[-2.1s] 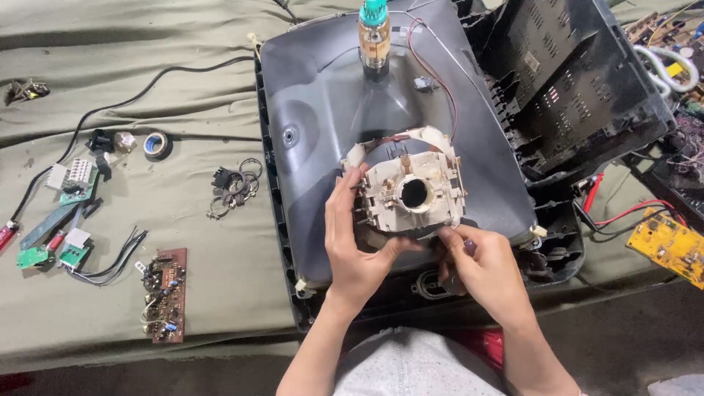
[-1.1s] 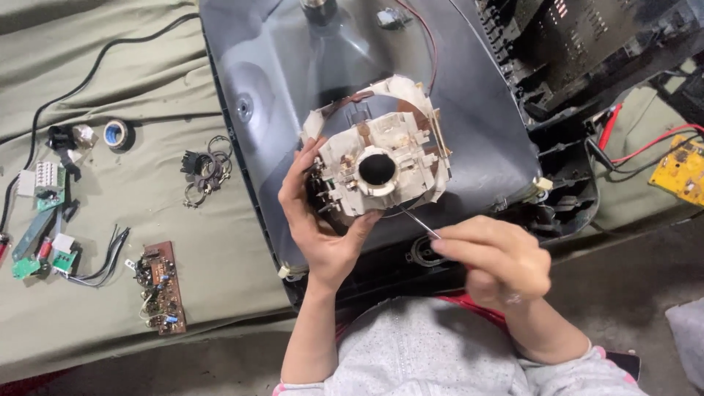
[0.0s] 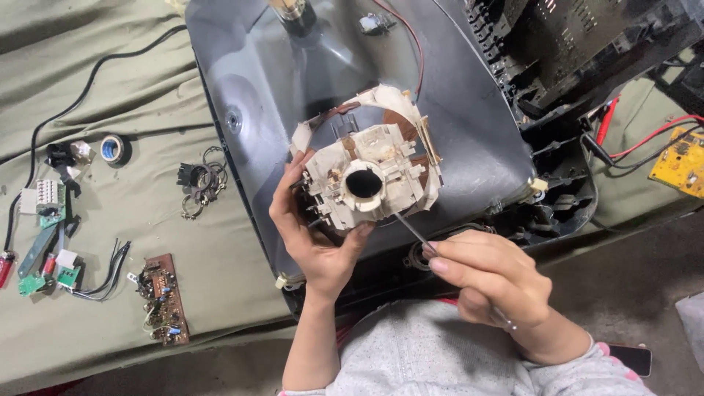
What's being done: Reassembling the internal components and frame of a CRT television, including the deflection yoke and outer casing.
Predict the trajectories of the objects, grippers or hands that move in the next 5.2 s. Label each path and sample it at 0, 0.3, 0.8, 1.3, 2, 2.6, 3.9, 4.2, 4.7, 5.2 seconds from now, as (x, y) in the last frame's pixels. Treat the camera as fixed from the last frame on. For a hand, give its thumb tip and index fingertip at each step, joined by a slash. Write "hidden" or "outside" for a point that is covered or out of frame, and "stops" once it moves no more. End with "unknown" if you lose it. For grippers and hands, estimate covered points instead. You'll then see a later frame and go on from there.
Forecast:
white deflection yoke with copper coils: (366, 165) (363, 167) (359, 170) (361, 171) (361, 167) (361, 167) (332, 186) (317, 187) stops
screwdriver with clear and red handle: (453, 270) (444, 278) (422, 265) (440, 273) (417, 253) (450, 266) (397, 313) (373, 303) (376, 280) (367, 287)
left hand: (365, 227)/(297, 173) (364, 226)/(297, 175) (368, 228)/(300, 170) (366, 213)/(296, 170) (368, 217)/(300, 166) (374, 214)/(296, 166) (350, 246)/(290, 207) (338, 241)/(283, 213) (316, 255)/(284, 218) (321, 244)/(285, 215)
right hand: (470, 294)/(439, 262) (459, 299)/(434, 270) (429, 305)/(417, 265) (448, 287)/(427, 261) (415, 291)/(410, 252) (462, 265)/(427, 258) (397, 342)/(375, 310) (364, 320)/(352, 296) (363, 282)/(357, 287) (349, 292)/(345, 281)

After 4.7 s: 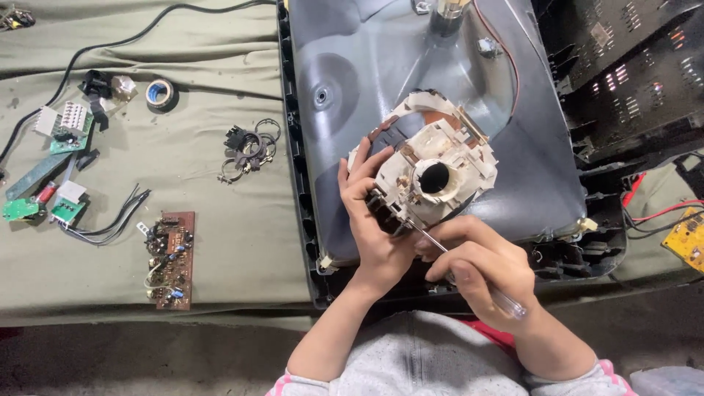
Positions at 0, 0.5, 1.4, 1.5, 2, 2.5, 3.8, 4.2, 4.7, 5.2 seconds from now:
white deflection yoke with copper coils: (427, 165) (426, 168) (429, 168) (429, 167) (428, 163) (430, 167) (449, 182) stops
screwdriver with clear and red handle: (464, 265) (446, 272) (463, 264) (465, 263) (464, 257) (455, 267) (438, 280) (485, 314) (474, 283) (452, 271)
left hand: (426, 226)/(383, 189) (425, 219)/(384, 187) (441, 218)/(386, 191) (428, 210)/(385, 194) (441, 204)/(387, 195) (426, 210)/(386, 190) (448, 223)/(408, 188) (451, 235)/(409, 190) (454, 231)/(407, 193) (440, 224)/(408, 189)
right hand: (461, 262)/(433, 271) (434, 271)/(417, 265) (455, 256)/(436, 284) (457, 255)/(438, 284) (465, 247)/(450, 288) (449, 266)/(432, 281) (418, 274)/(425, 271) (487, 327)/(473, 348) (463, 282)/(458, 308) (436, 269)/(438, 288)

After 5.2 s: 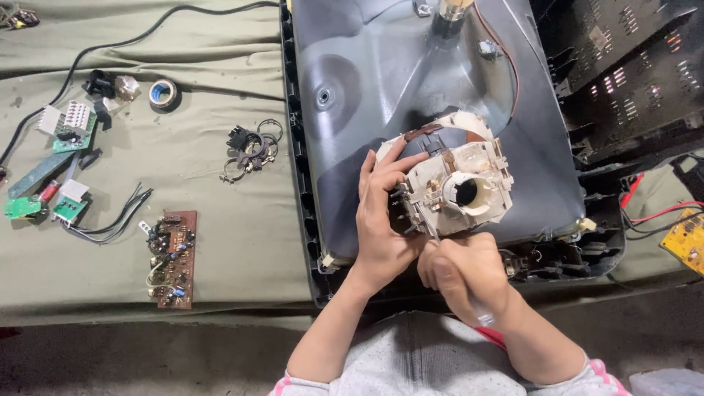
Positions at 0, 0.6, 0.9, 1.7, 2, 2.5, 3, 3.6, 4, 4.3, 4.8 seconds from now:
white deflection yoke with copper coils: (450, 178) (452, 176) (454, 174) (447, 176) (450, 177) (451, 175) (453, 176) (461, 172) (456, 170) (430, 166) (414, 181)
screwdriver with clear and red handle: (453, 266) (475, 256) (479, 255) (444, 272) (481, 305) (446, 282) (451, 265) (478, 257) (593, 308) (497, 203) (482, 202)
left hand: (442, 220)/(409, 186) (452, 225)/(412, 188) (454, 225)/(414, 188) (439, 207)/(407, 190) (452, 230)/(411, 192) (456, 231)/(411, 186) (452, 210)/(414, 196) (461, 218)/(418, 190) (463, 232)/(410, 187) (440, 223)/(384, 194) (424, 228)/(364, 213)
right hand: (437, 263)/(439, 283) (466, 256)/(467, 290) (474, 255)/(473, 288) (428, 261)/(424, 287) (480, 311)/(467, 340) (424, 281)/(440, 295) (432, 267)/(425, 287) (480, 255)/(463, 282) (544, 334)/(548, 321) (434, 224)/(477, 207) (438, 211)/(470, 206)

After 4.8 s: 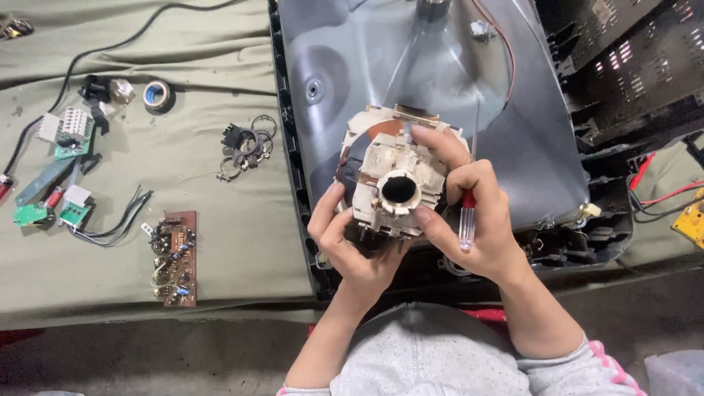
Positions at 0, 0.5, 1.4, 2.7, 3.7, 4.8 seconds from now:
white deflection yoke with copper coils: (399, 176) (385, 193) (481, 315) (471, 313) (460, 308) (462, 314)
screwdriver with clear and red handle: (469, 196) (453, 199) hidden (547, 302) (505, 257) (554, 299)
left hand: (413, 223)/(351, 211) (396, 251)/(385, 241) (467, 307)/(446, 272) (451, 309)/(435, 278) (443, 312)/(423, 283) (437, 310)/(421, 283)
right hand: (423, 207)/(456, 200) (414, 217)/(439, 210) (538, 339)/(499, 293) (536, 306)/(539, 314) (467, 299)/(508, 275) (526, 372)/(510, 313)

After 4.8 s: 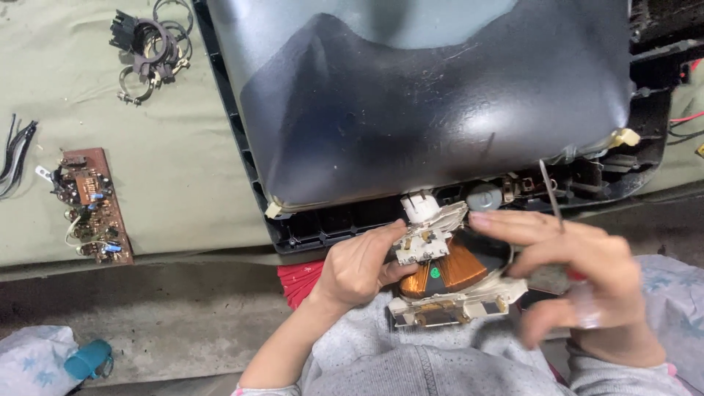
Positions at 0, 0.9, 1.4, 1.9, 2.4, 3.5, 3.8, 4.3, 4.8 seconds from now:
white deflection yoke with copper coils: (449, 267) (488, 258) (470, 269) (462, 268) (421, 283) (418, 293) (426, 297) (420, 300) (419, 295)
screwdriver with clear and red handle: (572, 262) (659, 248) (631, 190) (621, 198) (564, 221) (564, 243) (573, 232) (566, 239) (567, 239)
left hand: (419, 262)/(401, 231) (428, 335)/(395, 214) (387, 317)/(395, 190) (372, 308)/(376, 183) (375, 292)/(343, 263) (362, 275)/(367, 278) (373, 303)/(308, 256) (332, 275)/(279, 256) (319, 261)/(276, 256)
right hand: (525, 350)/(511, 275) (535, 246)/(551, 214) (504, 190)/(523, 171) (497, 191)/(512, 171) (463, 211)/(477, 185) (458, 229)/(465, 197) (468, 215)/(480, 185) (463, 224)/(474, 194) (460, 224)/(471, 195)

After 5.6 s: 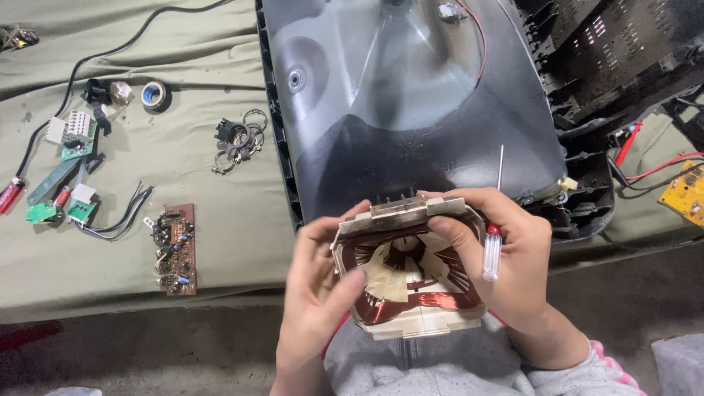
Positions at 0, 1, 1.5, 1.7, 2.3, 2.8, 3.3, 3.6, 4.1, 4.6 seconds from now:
white deflection yoke with copper coils: (409, 266) (401, 273) (356, 257) (290, 268) (194, 244) (217, 190) (242, 208) stops
screwdriver with clear and red handle: (495, 221) (484, 231) (482, 237) (536, 212) (529, 169) (532, 170) (530, 173) (529, 173) (575, 217) (553, 261)
left hand: (364, 273)/(348, 227) (368, 260)/(356, 233) (340, 277)/(333, 263) (266, 288)/(248, 272) (159, 266)/(127, 293) (238, 211)/(244, 208) (269, 231)/(287, 216) (299, 261)/(293, 216) (316, 245)/(305, 240) (308, 250)/(295, 249)
right hand: (434, 217)/(437, 200) (423, 229)/(425, 210) (422, 251)/(417, 220) (477, 197)/(474, 189) (497, 153)/(497, 134) (503, 154)/(500, 136) (503, 156)/(500, 139) (501, 159)/(496, 141) (531, 195)/(523, 183) (510, 238)/(515, 233)

